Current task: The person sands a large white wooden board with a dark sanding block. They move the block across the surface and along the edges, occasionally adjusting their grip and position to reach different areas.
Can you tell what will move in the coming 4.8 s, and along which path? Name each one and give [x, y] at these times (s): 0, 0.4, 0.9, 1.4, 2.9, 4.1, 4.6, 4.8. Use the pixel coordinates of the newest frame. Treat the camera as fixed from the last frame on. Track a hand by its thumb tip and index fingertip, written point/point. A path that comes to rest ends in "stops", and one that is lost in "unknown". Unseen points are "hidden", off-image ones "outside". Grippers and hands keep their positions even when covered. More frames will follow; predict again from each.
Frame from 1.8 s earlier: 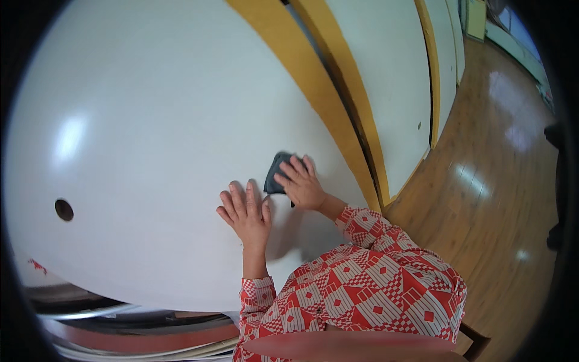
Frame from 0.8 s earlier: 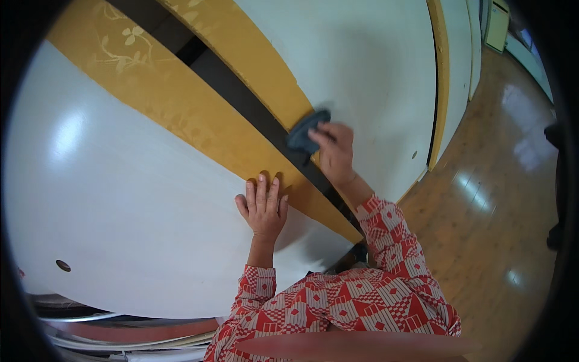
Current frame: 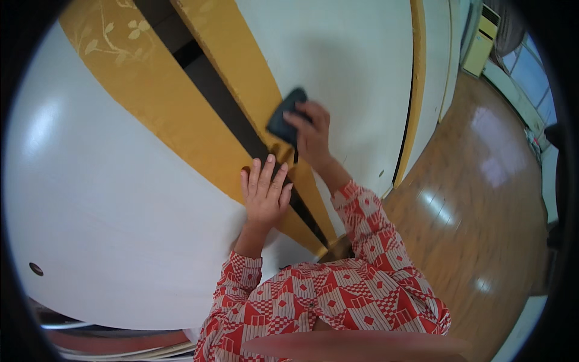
dark gray folded cloth pad: [289, 118] [302, 112] [269, 167] [200, 157] [266, 189] [278, 164] [279, 165] [275, 171]
left hand: [287, 183]/[283, 165] [261, 177]/[252, 158] [228, 191]/[220, 181] [216, 201]/[196, 197] [264, 201]/[258, 184] [262, 196]/[254, 180] [270, 174]/[262, 165] [264, 176]/[264, 167]
right hand: [301, 127]/[288, 118] [301, 119]/[289, 112] [273, 173]/[261, 170] [219, 166]/[204, 154] [270, 204]/[277, 179] [273, 153]/[271, 139] [282, 153]/[277, 140] [280, 160]/[276, 149]

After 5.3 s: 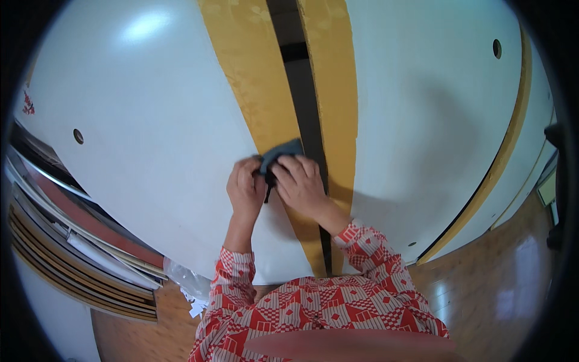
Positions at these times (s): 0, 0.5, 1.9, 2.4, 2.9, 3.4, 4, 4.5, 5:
dark gray folded cloth pad: [278, 158] [283, 162] [267, 160] [269, 147] [284, 187] [284, 157] [294, 211] [264, 173] [271, 223]
left hand: [255, 172]/[256, 162] [262, 165]/[263, 156] [216, 172]/[223, 163] [247, 158]/[237, 141] [280, 198]/[274, 183] [270, 165]/[274, 154] [283, 222]/[286, 211] [249, 180]/[251, 171] [263, 228]/[264, 223]
right hand: [279, 179]/[272, 165] [282, 175]/[276, 160] [310, 147]/[308, 143] [298, 148]/[293, 130] [301, 197]/[292, 187] [305, 165]/[296, 158] [306, 218]/[301, 213] [283, 183]/[274, 177] [287, 232]/[280, 228]

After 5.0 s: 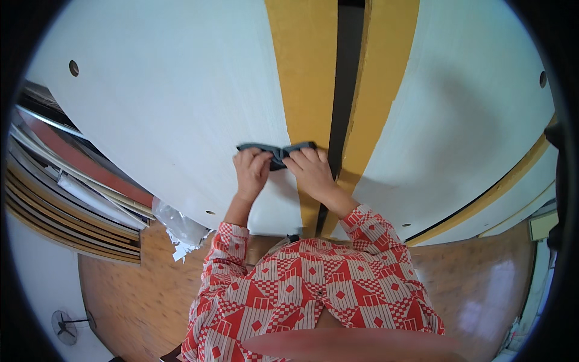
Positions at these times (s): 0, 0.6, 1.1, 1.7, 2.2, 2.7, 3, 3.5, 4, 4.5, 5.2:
dark gray folded cloth pad: [278, 156] [285, 98] [321, 142] [332, 133] [297, 75] [307, 171] [306, 104] [316, 157] [342, 100] [315, 148] [299, 77]
left hand: [268, 160]/[269, 156] [272, 101]/[275, 95] [305, 148]/[315, 144] [317, 146]/[324, 135] [282, 78]/[285, 67] [297, 173]/[300, 169] [288, 108]/[293, 95] [300, 163]/[308, 153] [321, 107]/[334, 91] [297, 155]/[308, 146] [273, 85]/[287, 65]
right hand: [293, 169]/[287, 163] [308, 112]/[299, 101] [333, 161]/[330, 151] [343, 142]/[338, 138] [321, 88]/[307, 71] [322, 180]/[313, 172] [324, 120]/[315, 103] [329, 168]/[320, 161] [360, 114]/[349, 99] [330, 158]/[320, 149] [325, 89]/[310, 73]

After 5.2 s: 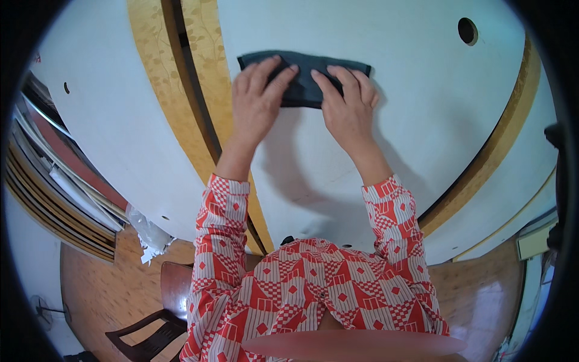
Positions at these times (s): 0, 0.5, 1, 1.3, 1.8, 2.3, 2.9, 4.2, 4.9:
dark gray folded cloth pad: [304, 81] [285, 164] [324, 118] [332, 84] [310, 185] [344, 74] [323, 186] [338, 163] [359, 139]
left hand: [276, 87]/[294, 68] [271, 166]/[275, 158] [309, 134]/[317, 112] [316, 101]/[327, 77] [301, 192]/[307, 184] [332, 91]/[340, 67] [308, 193]/[317, 189] [317, 170]/[332, 162] [337, 148]/[352, 139]
right hand: [328, 95]/[316, 78] [304, 180]/[293, 167] [346, 129]/[335, 114] [357, 100]/[346, 81] [326, 196]/[317, 186] [352, 97]/[357, 72] [334, 195]/[329, 190] [349, 170]/[347, 167] [370, 148]/[370, 142]

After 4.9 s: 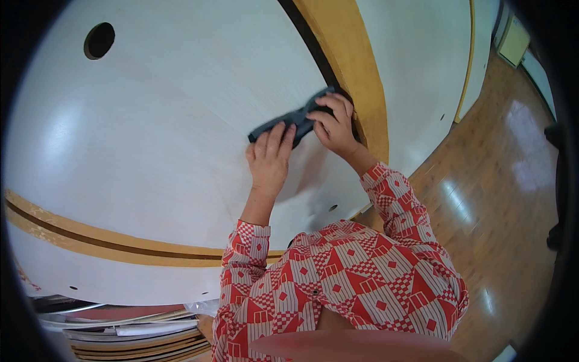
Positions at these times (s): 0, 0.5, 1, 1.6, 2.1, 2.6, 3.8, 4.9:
dark gray folded cloth pad: [299, 121] [307, 164] [309, 144] [302, 143] [305, 152] [280, 152] [287, 156] [284, 160]
left hand: [285, 144]/[290, 127] [293, 181]/[300, 168] [296, 161]/[304, 146] [290, 158]/[295, 143] [293, 170]/[300, 156] [265, 167]/[271, 158] [278, 173]/[280, 163] [281, 176]/[277, 164]
right hand: [317, 120]/[310, 116] [319, 162]/[317, 160] [325, 149]/[320, 143] [319, 147]/[313, 141] [322, 155]/[318, 150] [301, 151]/[290, 149] [304, 152]/[296, 153] [300, 163]/[289, 160]

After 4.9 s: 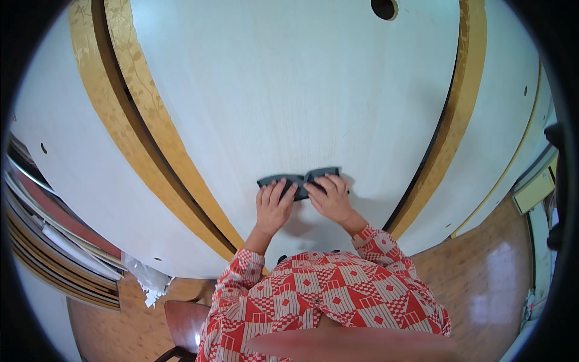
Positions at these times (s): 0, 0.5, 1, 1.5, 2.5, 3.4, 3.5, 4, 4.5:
dark gray folded cloth pad: [300, 186] [277, 115] [287, 195] [269, 105] [270, 112] [277, 95] [276, 98] [299, 197] [292, 89]
left hand: [291, 199]/[295, 187] [270, 132]/[269, 112] [279, 203]/[282, 198] [258, 115]/[259, 103] [256, 122]/[259, 112] [264, 114]/[267, 103] [263, 116]/[267, 105] [289, 206]/[294, 203] [278, 106]/[287, 96]
right hand: [312, 194]/[306, 187] [293, 133]/[287, 112] [302, 203]/[292, 195] [290, 116]/[278, 103] [291, 126]/[278, 111] [304, 109]/[288, 98] [303, 112]/[287, 101] [312, 203]/[304, 198] [315, 105]/[304, 91]

